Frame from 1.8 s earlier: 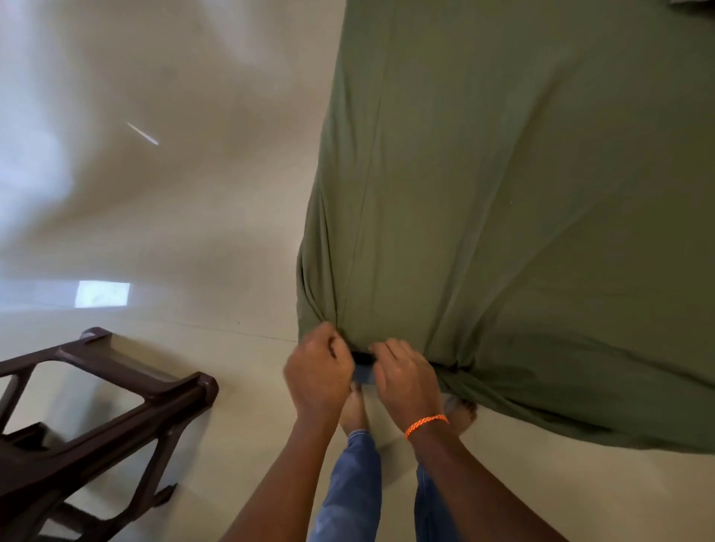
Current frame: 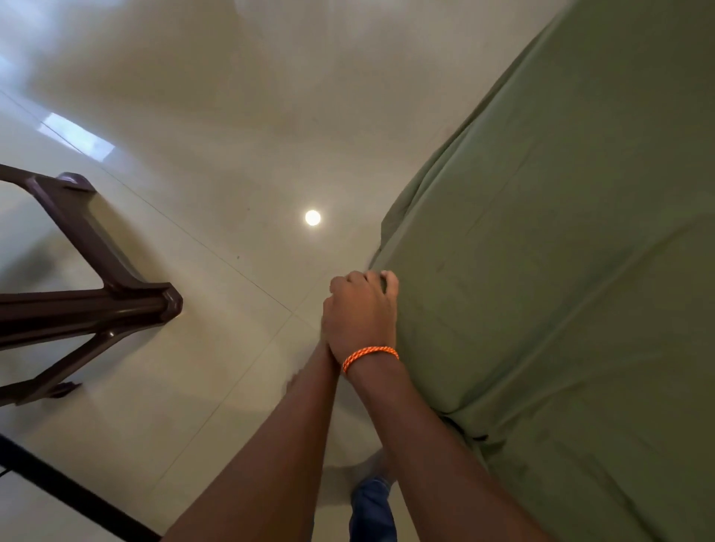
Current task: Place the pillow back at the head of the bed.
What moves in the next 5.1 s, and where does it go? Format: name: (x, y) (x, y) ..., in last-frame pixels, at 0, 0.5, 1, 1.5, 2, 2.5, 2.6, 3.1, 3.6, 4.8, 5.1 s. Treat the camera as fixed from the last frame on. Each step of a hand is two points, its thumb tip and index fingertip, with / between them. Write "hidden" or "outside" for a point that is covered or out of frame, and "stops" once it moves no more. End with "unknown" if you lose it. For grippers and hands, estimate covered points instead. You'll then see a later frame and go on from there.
olive green bedsheet: (581, 279) (621, 246) (612, 189) (631, 142) (626, 141) (620, 159) (615, 182) (594, 273) (652, 304) (696, 431) (714, 458)
right hand: (334, 294)/(332, 300) (385, 273)/(371, 277) (416, 186)/(416, 188) (432, 194)/(438, 187) (465, 165)/(486, 160) (418, 162)/(410, 171) (415, 142)/(411, 146) (453, 170)/(442, 161) (473, 321)/(478, 293) (597, 529)/(601, 537) outside

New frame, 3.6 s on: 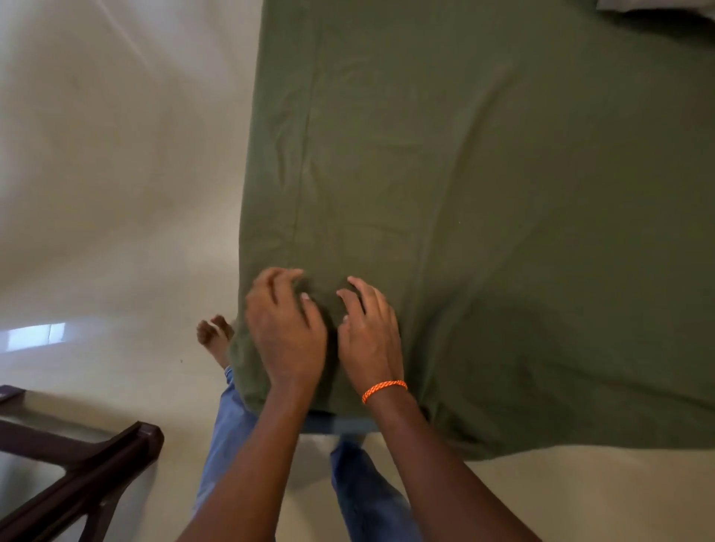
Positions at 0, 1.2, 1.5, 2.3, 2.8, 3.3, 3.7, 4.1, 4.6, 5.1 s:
olive green bedsheet: (480, 218) (598, 290) (626, 302) (703, 292) outside (707, 297) (714, 311) (662, 312) outside outside
left hand: (302, 299)/(298, 278) (547, 452)/(552, 421) (597, 453)/(593, 433) outside outside outside/(706, 434) outside (657, 452)/(644, 429) outside outside/(704, 444)
right hand: (350, 327)/(343, 298) (574, 422)/(579, 428) (607, 429)/(608, 429) outside outside outside/(711, 432) outside outside/(707, 438) outside outside

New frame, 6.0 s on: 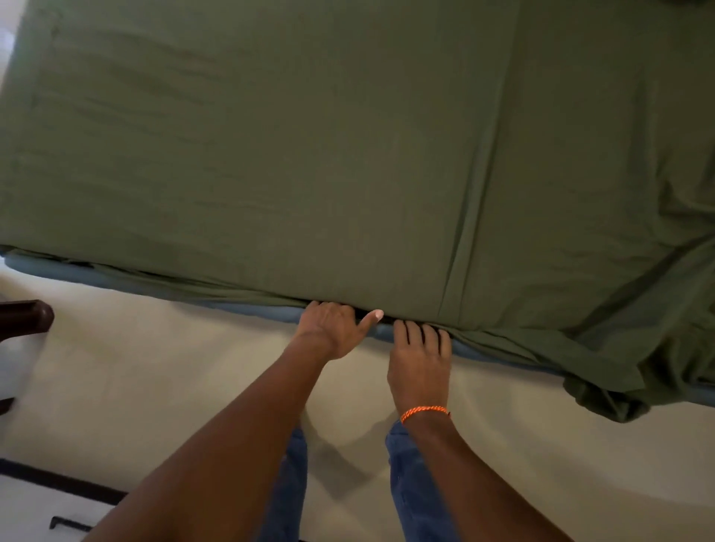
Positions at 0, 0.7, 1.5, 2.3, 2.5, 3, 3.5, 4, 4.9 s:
olive green bedsheet: (374, 162) (240, 159) (244, 155) (522, 158) (572, 146) (606, 148) (700, 149) (712, 190) (557, 207)
left hand: (380, 309)/(347, 332) (154, 321)/(151, 297) (148, 282)/(151, 297) (537, 349)/(543, 340) (639, 294)/(622, 302) outside/(712, 268) outside (701, 364)/(688, 337) (642, 361)/(597, 368)
right hand: (407, 357)/(403, 334) (179, 309)/(216, 296) (183, 306)/(192, 293) (596, 348)/(577, 350) outside outside outside outside (691, 377)/(693, 394)

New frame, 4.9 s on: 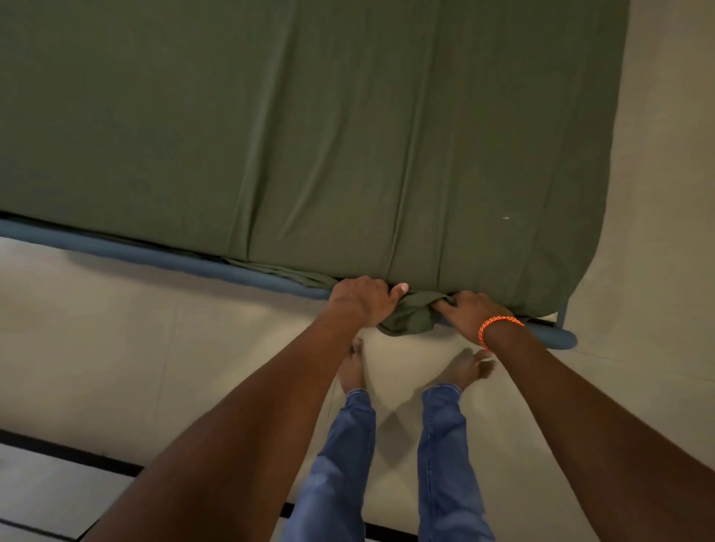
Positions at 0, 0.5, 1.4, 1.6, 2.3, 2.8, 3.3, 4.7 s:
olive green bedsheet: (318, 140) (322, 145) (360, 124) (367, 126) (425, 115) (402, 130) (381, 132) (344, 126)
left hand: (399, 286)/(380, 297) (411, 265)/(390, 260) (462, 267)/(457, 276) (452, 266)/(448, 270) (558, 281)/(541, 298) (539, 291)/(531, 295) (498, 314)/(489, 321) (408, 291)/(389, 290)
right hand: (432, 298)/(445, 316) (446, 275)/(459, 291) (506, 274)/(512, 293) (540, 274)/(543, 280) (640, 296)/(638, 323) (558, 294)/(569, 279) (519, 315)/(521, 332) (433, 362)/(419, 320)

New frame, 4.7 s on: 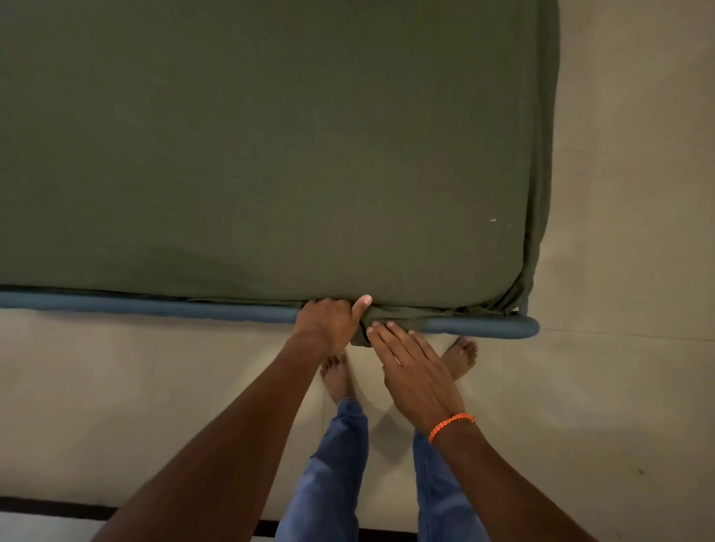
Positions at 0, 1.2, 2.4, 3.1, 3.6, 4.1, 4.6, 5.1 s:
olive green bedsheet: (274, 151) (280, 135) (288, 120) (307, 124) (300, 128) (308, 123) (269, 109) outside
left hand: (363, 304)/(348, 303) (394, 326)/(373, 319) (571, 191)/(553, 185) (536, 188)/(517, 180) (525, 189)/(510, 181) (571, 84)/(562, 79) (558, 22)/outside outside
right hand: (397, 370)/(377, 331) (448, 339)/(460, 327) (546, 223)/(551, 206) (551, 191)/(577, 161) unknown

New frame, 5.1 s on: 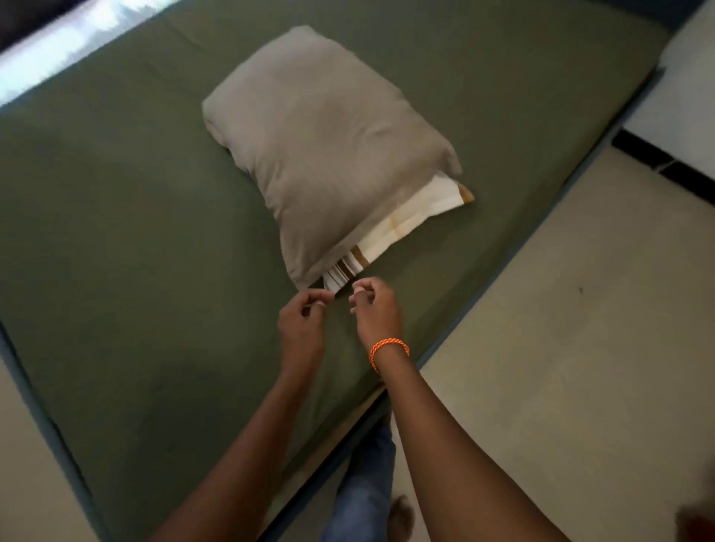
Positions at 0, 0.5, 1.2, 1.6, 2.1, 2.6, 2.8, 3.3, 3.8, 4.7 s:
plain beige pillow: (324, 145) (337, 181) (334, 170) (197, 184) (109, 256) (112, 247) stops
cream and brown patchwork pillow: (397, 229) (397, 229) (397, 229) (397, 229) (397, 229) (326, 156) (329, 155) (196, 115) (58, 205) (153, 157)
left hand: (319, 305)/(333, 299) (277, 134)/(246, 156) (266, 131)/(230, 135) (104, 146)/(62, 150) (103, 220)/(80, 209) (301, 164)/(277, 174) (315, 170)/(281, 184) (162, 146)/(134, 139) (77, 224)/(50, 212) (330, 165)/(321, 156)
right hand: (357, 288)/(349, 288) (331, 118)/(337, 96) (316, 97)/(327, 79) (174, 115)/(177, 105) (132, 207)/(124, 194) (345, 137)/(382, 104) (345, 137)/(374, 119) (227, 87)/(244, 90) (126, 192)/(134, 180) (334, 162)/(326, 149)

